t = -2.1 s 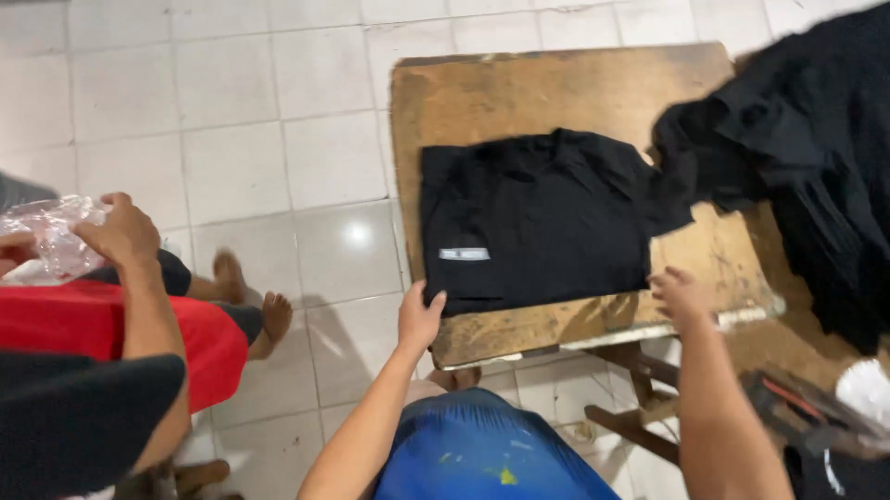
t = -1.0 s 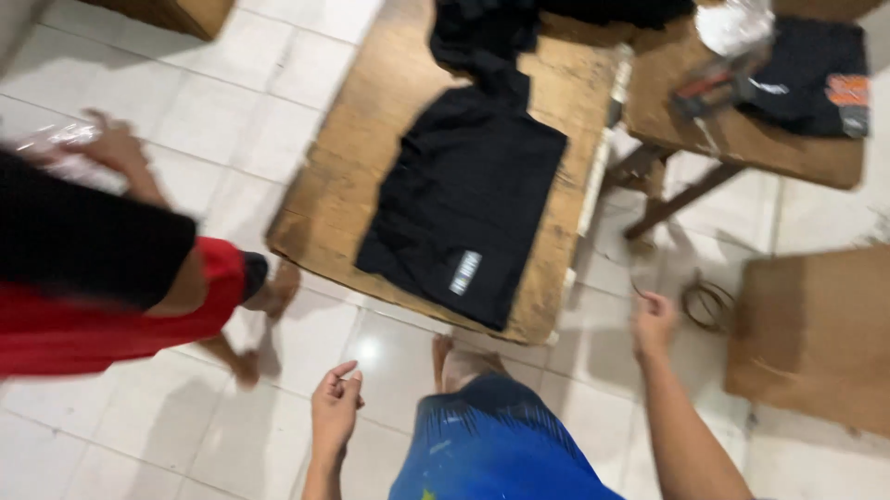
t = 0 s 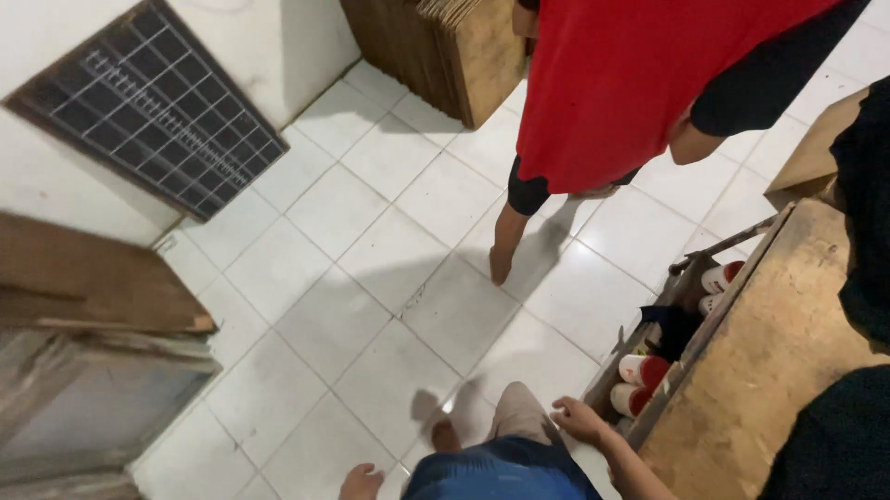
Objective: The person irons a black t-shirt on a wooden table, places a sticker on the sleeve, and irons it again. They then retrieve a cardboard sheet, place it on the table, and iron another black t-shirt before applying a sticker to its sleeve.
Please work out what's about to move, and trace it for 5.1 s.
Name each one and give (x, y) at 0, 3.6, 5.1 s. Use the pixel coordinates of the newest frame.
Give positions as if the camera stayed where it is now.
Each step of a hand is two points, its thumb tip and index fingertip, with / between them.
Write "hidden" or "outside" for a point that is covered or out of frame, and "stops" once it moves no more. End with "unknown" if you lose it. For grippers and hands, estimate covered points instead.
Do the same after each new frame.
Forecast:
brown cardboard sheet: hidden outside (437, 263)
left hand: (372, 447)/(361, 440) (485, 6)/(478, 19) (493, 267)/(499, 267)
right hand: (551, 413)/(552, 407) outside unknown

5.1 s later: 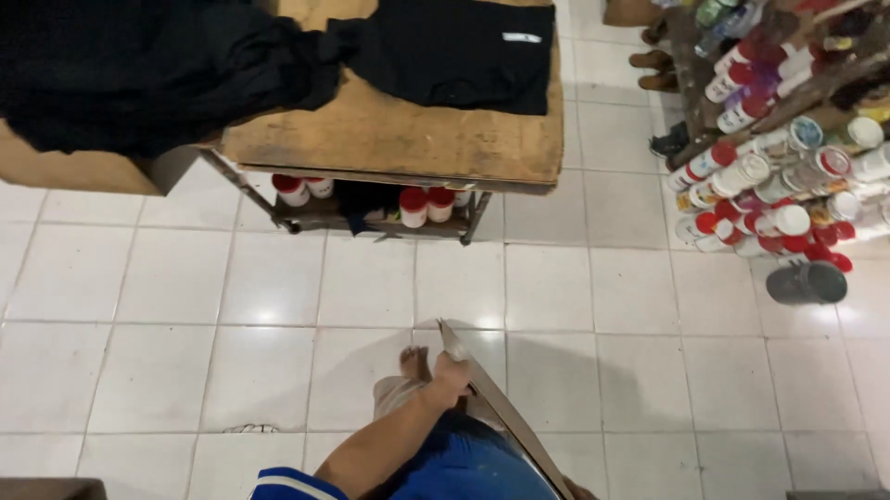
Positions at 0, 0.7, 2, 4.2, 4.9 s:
brown cardboard sheet: (503, 414) (640, 294) (599, 160) (585, 137) (585, 137)
left hand: (467, 359)/(454, 355) (603, 213)/(598, 208) (614, 277)/(593, 283) outside outside

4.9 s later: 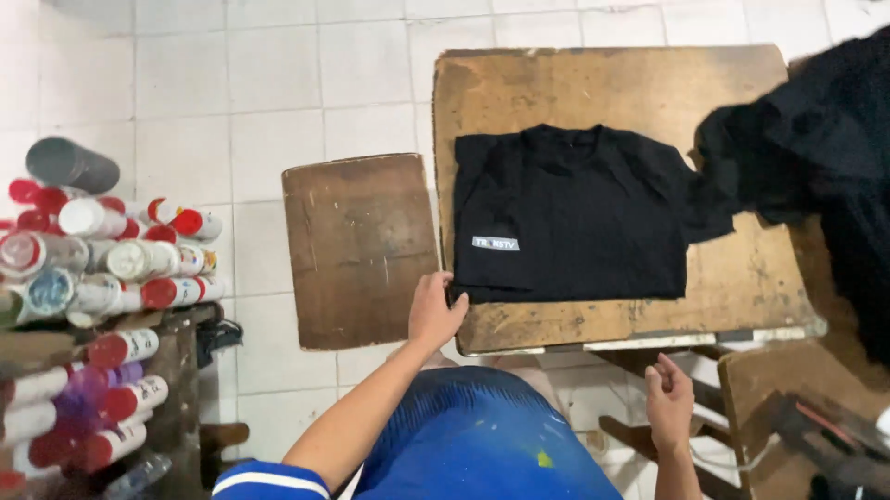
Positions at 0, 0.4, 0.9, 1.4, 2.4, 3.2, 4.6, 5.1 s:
folded black t-shirt with white label: (570, 215) (573, 215) (521, 249) (356, 244) (360, 234) stops
left hand: (464, 294)/(452, 279) (482, 269)/(453, 263) (424, 316)/(420, 317) (214, 355)/(224, 356) (372, 393)/(365, 394) (562, 365)/(573, 327) (555, 310)/(538, 298) (719, 224)/(714, 221)
right hand: (653, 369)/(661, 356) (680, 261)/(701, 257) (619, 214)/(626, 214) (344, 154)/(358, 144) (539, 337)/(534, 319) (664, 447)/(665, 432) (832, 155)/(844, 167) (854, 140)/(863, 153)

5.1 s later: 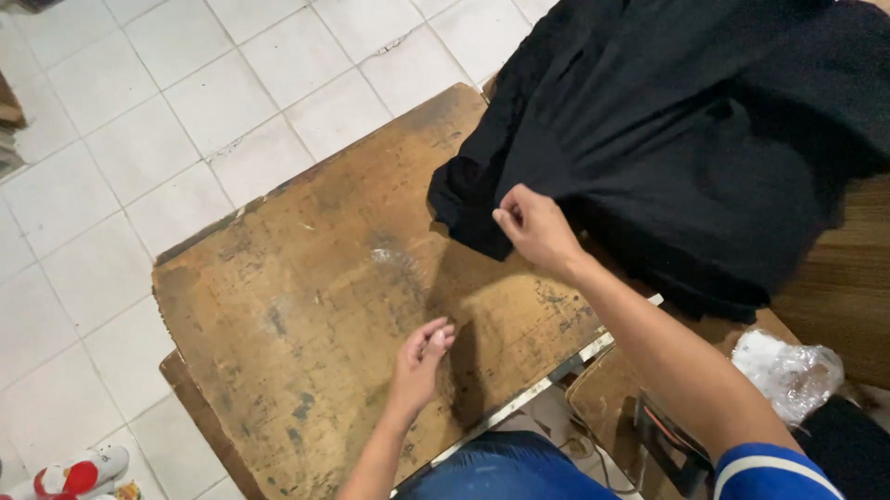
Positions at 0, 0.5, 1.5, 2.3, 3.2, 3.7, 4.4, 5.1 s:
plain black t-shirt: (681, 146) (661, 173) (588, 228) (547, 258) (475, 312) (520, 281) (518, 279) (412, 344)
left hand: (439, 336)/(446, 321) (475, 326)/(475, 329) (405, 417)/(402, 419) (350, 448)/(347, 443) (293, 459)/(297, 434) (351, 426)/(337, 405) (365, 429)/(328, 418) (177, 463)/(141, 436)
right hand: (498, 211)/(511, 220) (485, 286)/(484, 281) (484, 269)/(478, 260) (432, 265)/(411, 252) (439, 291)/(436, 286) (483, 319)/(480, 315) (477, 308)/(471, 297) (533, 176)/(513, 130)

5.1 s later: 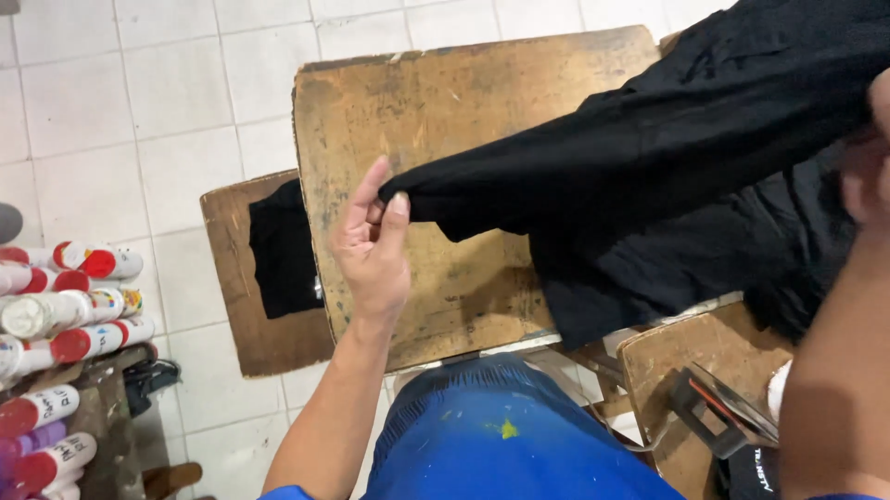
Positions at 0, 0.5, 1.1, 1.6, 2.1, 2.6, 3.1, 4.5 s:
plain black t-shirt: (681, 167) (772, 245) (590, 244) (547, 258) (539, 249) (542, 248) (540, 229) (555, 233)
left hand: (401, 200)/(379, 163) (531, 292)/(557, 312) (415, 294)/(409, 277) (391, 267)/(380, 258) (394, 273)/(389, 257) (385, 264)/(379, 254) (387, 266)/(380, 254) (446, 278)/(412, 234)

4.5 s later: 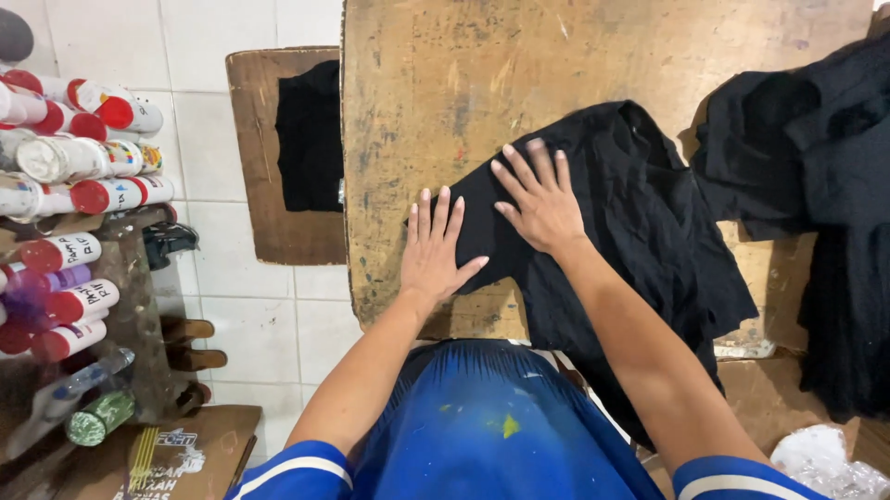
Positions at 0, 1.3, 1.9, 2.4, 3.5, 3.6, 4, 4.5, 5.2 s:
plain black t-shirt: (626, 236) (609, 251) stops
clothes iron: hidden (726, 463) (687, 454) (446, 248) (456, 212) (457, 208) (440, 240) (435, 233) outside
left hand: (486, 262)/(460, 201) (473, 291)/(448, 240) (432, 287)/(415, 239) (383, 286)/(361, 244) (415, 262)/(409, 221) (416, 263)/(409, 221) (403, 265)/(386, 224) (383, 266)/(368, 230) (403, 249)/(401, 241)
right hand: (498, 208)/(493, 164) (699, 464)/(718, 478) (701, 467)/(672, 474) (432, 252)/(462, 252) (443, 203)/(469, 218) (438, 202)/(468, 217) (425, 245)/(455, 251) (410, 234)/(443, 241) outside

